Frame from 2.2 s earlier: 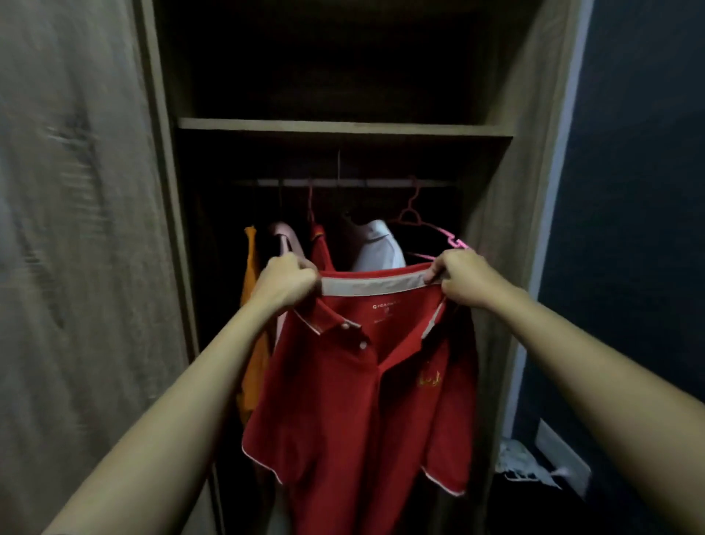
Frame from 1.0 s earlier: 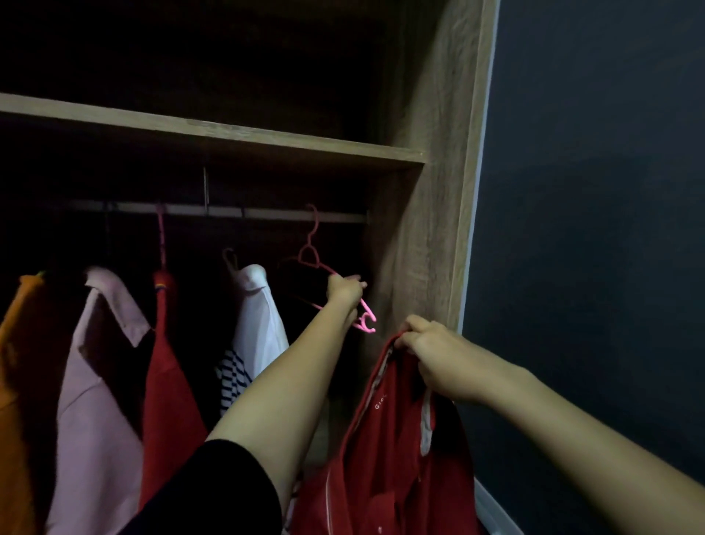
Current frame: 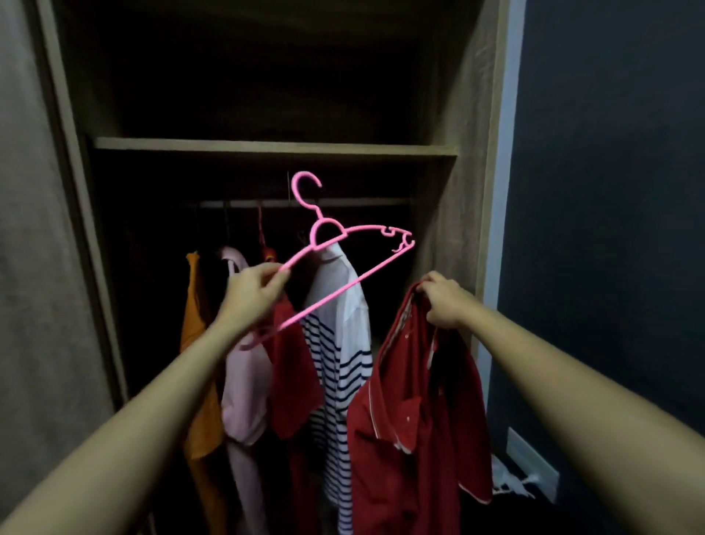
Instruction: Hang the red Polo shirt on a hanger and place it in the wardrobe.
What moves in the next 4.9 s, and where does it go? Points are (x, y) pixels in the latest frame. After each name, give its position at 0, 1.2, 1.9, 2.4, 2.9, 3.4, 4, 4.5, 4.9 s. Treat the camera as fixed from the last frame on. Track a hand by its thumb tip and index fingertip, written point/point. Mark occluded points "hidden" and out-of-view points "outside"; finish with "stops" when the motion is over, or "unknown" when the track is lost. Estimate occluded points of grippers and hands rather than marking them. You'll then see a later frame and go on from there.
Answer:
red polo shirt: (419, 419) outside (360, 498) outside outside outside outside outside outside
pink plastic hanger: (331, 252) (278, 374) (278, 326) (354, 396) (247, 402) (241, 388) (248, 353) (300, 354) (387, 316)
left hand: (282, 270)/(286, 274) (198, 423)/(212, 415) (298, 474)/(292, 442) (175, 517)/(191, 481) (175, 484)/(189, 442) (135, 429)/(133, 419) (147, 392)/(144, 397) (221, 419)/(203, 411) (323, 400)/(326, 402)
right hand: (433, 314)/(419, 292) (296, 351)/(287, 329) (293, 306)/(316, 307) (377, 382)/(371, 361) (275, 398)/(282, 373) (268, 381)/(278, 335) (324, 353)/(343, 355) (277, 361)/(291, 356) (338, 340)/(354, 343)

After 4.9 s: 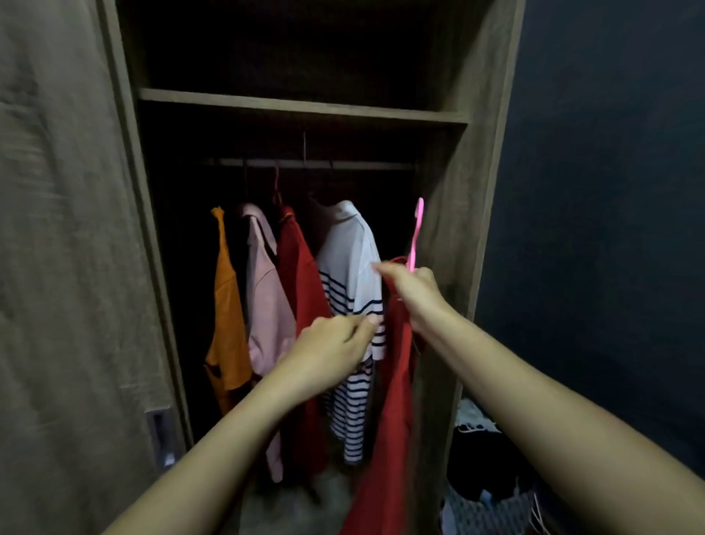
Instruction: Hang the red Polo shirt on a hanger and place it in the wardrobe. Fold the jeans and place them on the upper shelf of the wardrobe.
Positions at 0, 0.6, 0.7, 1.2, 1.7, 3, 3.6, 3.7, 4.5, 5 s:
red polo shirt: (391, 419) (418, 312) (417, 300) (406, 277) (400, 285) hidden hidden hidden hidden hidden
pink plastic hanger: (413, 256) (411, 216) (404, 206) (382, 183) (377, 199) hidden hidden hidden hidden hidden
left hand: (373, 313)/(369, 320) (386, 228)/(375, 205) (376, 228)/(362, 202) (369, 230)/(351, 202) (372, 233)/(351, 206) outside outside outside outside outside
right hand: (375, 274)/(384, 279) (411, 236)/(413, 224) (404, 224)/(409, 216) (389, 200)/(387, 198) (383, 214)/(388, 211) outside outside outside outside outside

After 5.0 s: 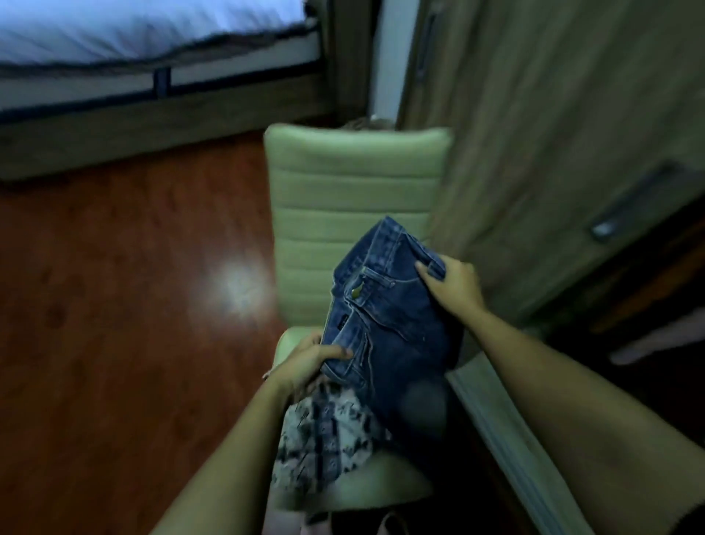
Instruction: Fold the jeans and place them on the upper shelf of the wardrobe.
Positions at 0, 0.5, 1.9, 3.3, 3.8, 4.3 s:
blue jeans: (397, 331) outside hidden hidden hidden hidden
left hand: (356, 356)/(356, 342) outside unknown

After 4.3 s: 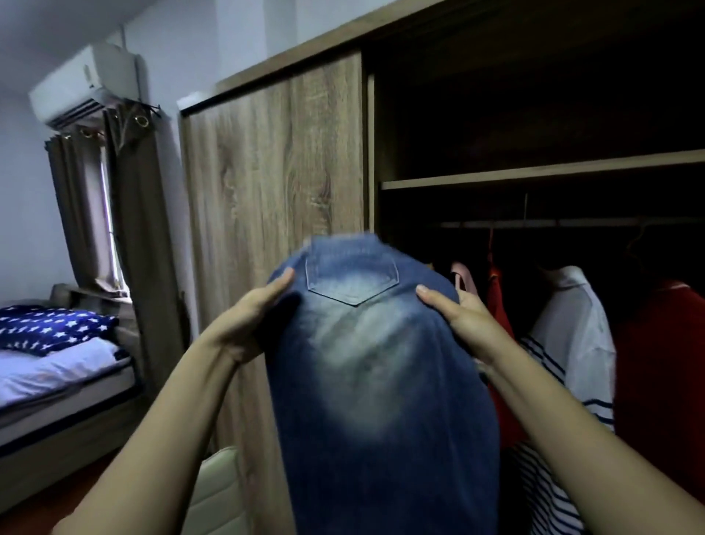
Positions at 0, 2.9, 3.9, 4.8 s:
blue jeans: (380, 375) (321, 456) (331, 423) (325, 431)
left hand: (303, 273)/(325, 290) (273, 329)/(250, 328) (245, 350)/(242, 309) (248, 297)/(239, 287)
right hand: (417, 289)/(414, 288) (400, 375)/(386, 349) (429, 338)/(407, 309) (395, 316)/(393, 305)

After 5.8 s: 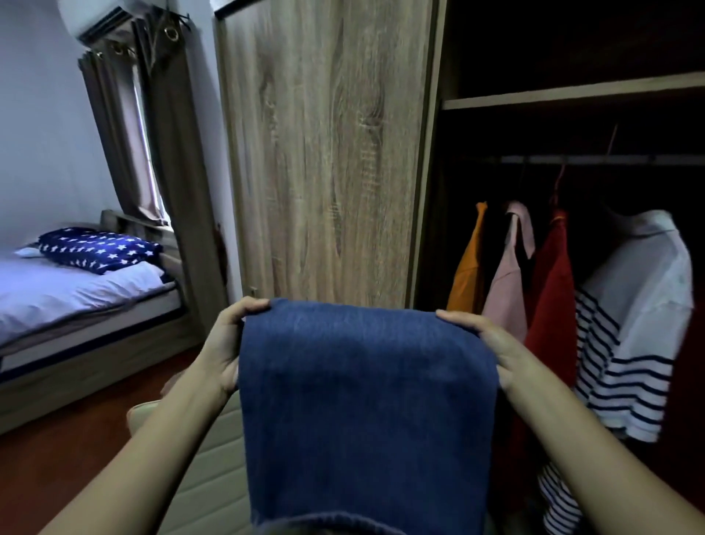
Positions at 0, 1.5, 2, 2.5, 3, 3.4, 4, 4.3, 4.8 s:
blue jeans: (367, 408) (381, 317) (367, 355) (335, 321) (417, 318) (570, 179) outside outside outside
left hand: (283, 316)/(301, 312) (307, 280)/(292, 256) (285, 253)/(295, 256) (259, 288)/(283, 289) (361, 288)/(359, 279) (493, 165)/(486, 157) (677, 14)/(599, 45) (680, 82)/(691, 11) outside
right hand: (438, 330)/(417, 324) (462, 276)/(479, 255) (449, 283)/(440, 289) (418, 326)/(434, 298) (502, 335)/(533, 296) (684, 186)/outside outside outside outside

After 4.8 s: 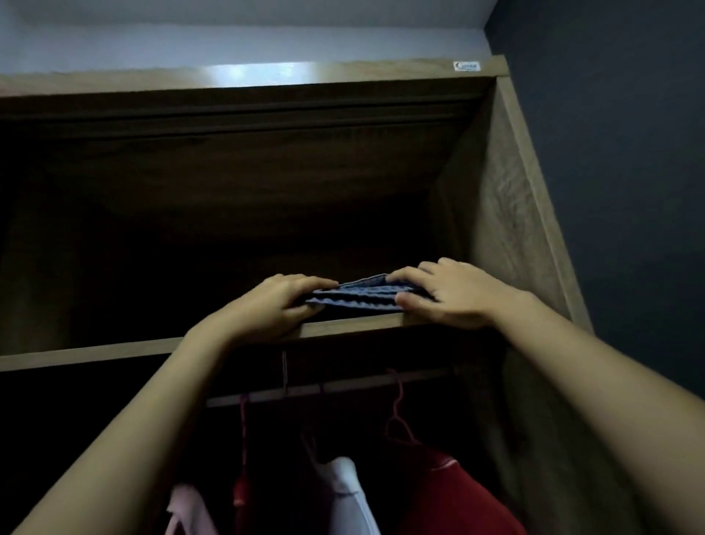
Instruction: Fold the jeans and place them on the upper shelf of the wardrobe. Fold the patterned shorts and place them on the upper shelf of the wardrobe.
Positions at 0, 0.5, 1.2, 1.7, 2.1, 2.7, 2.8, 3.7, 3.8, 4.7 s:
left hand: (323, 304)/(339, 280) (332, 301)/(326, 264) unknown
right hand: (392, 297)/(380, 268) (399, 287)/(403, 271) unknown

